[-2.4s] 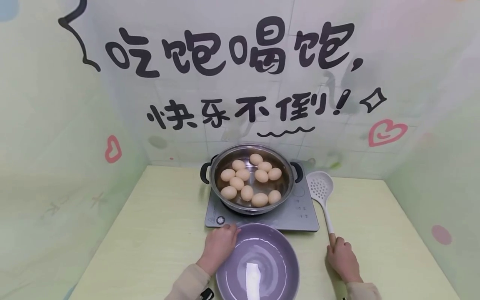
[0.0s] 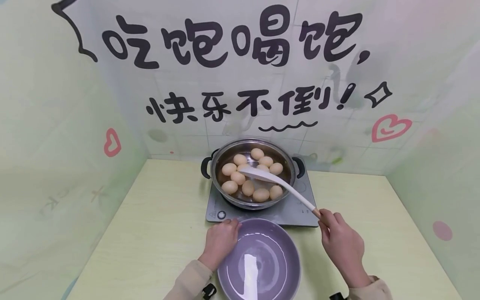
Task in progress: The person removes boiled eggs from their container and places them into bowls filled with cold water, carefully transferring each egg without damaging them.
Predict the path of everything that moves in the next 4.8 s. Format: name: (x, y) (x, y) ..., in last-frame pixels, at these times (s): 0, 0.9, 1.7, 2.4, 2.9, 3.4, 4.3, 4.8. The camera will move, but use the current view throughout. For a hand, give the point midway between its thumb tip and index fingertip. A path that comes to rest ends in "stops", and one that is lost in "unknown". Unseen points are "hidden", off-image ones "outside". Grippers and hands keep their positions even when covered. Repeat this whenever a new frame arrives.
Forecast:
white slotted spoon with wooden handle: (286, 185) (274, 195) (272, 199) (272, 198) (272, 199) (284, 207) (314, 244) (308, 249)
light brown egg: (248, 188) (244, 198) (241, 196) (238, 191) (240, 187) (248, 194) (275, 222) (270, 229)
right hand: (314, 217) (302, 221) (303, 229) (305, 222) (301, 220) (323, 237) (358, 288) (351, 289)

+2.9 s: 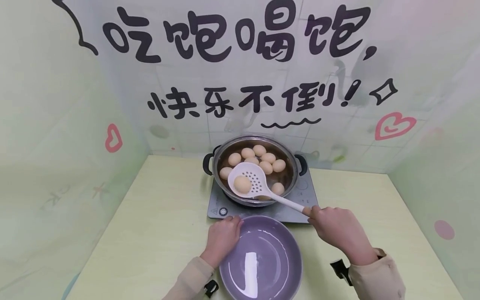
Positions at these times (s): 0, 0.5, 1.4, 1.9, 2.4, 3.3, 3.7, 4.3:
white slotted spoon with wooden handle: (275, 197) (287, 205) (317, 242) (311, 247) (305, 246) (302, 241) (309, 214) (292, 179)
light brown egg: (242, 184) (251, 191) (278, 219) (273, 227) (267, 231) (253, 282) stops
right hand: (304, 218) (326, 236) (361, 286) (354, 287) (347, 285) (345, 277) (345, 248) (327, 206)

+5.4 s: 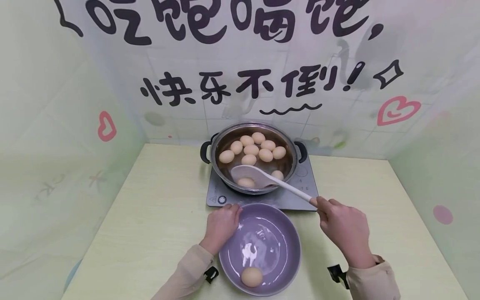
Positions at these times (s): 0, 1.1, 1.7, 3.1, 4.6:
white slotted spoon with wooden handle: (279, 182) (275, 183) (284, 186) (317, 239) (303, 244)
light brown egg: (246, 182) (240, 178) (247, 173) (273, 224) (262, 250)
right hand: (312, 205) (306, 209) (312, 211) (357, 275) (342, 270)

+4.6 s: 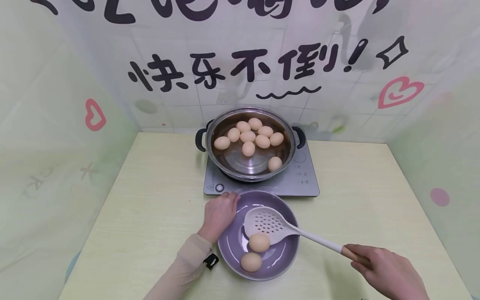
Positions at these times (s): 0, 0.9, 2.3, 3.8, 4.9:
white slotted spoon with wooden handle: (301, 232) (302, 211) (294, 162) (276, 169) (281, 172)
light brown egg: (259, 242) (274, 231) stops
light brown egg: (275, 163) (275, 163) (268, 168) (240, 167) (254, 163)
right hand: (341, 257) (341, 235) (332, 178) (304, 190) (312, 194)

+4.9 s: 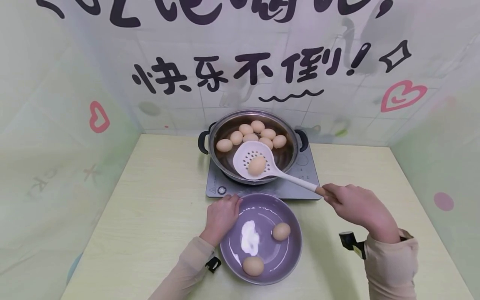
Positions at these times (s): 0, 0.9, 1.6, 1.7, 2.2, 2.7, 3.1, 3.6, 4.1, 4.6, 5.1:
white slotted spoon with wooden handle: (284, 175) (310, 208) (306, 234) (305, 235) (305, 237) (306, 236) (305, 222) (307, 157) (291, 148) (283, 156) (277, 170)
light brown egg: (257, 166) (275, 196) (271, 230) (272, 229) (259, 234) (260, 249) (253, 217) stops
light brown egg: (257, 151) (257, 151) (257, 151) (257, 151) (257, 151) (257, 151) (257, 151) (257, 151) (257, 151) (255, 158) (249, 172)
right hand: (315, 197) (349, 240) (346, 262) (345, 262) (345, 262) (347, 259) (351, 249) (341, 198) (318, 179) (310, 182) (309, 196)

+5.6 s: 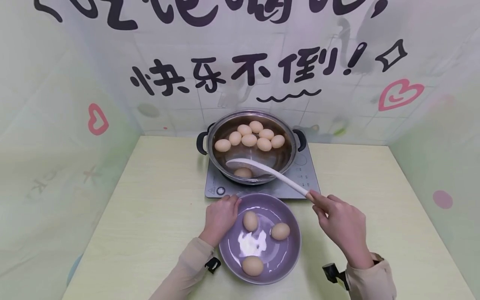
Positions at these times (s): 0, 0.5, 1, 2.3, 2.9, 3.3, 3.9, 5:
white slotted spoon with wooden handle: (274, 172) (269, 174) (271, 173) (316, 210) (311, 234) (311, 235) (312, 235) (306, 150)
light brown egg: (243, 173) (236, 167) (236, 168) (273, 194) (266, 227) (264, 234) (267, 247) (267, 247)
right hand: (305, 198) (298, 201) (300, 197) (356, 247) (353, 265) (351, 264) (355, 262) (336, 193)

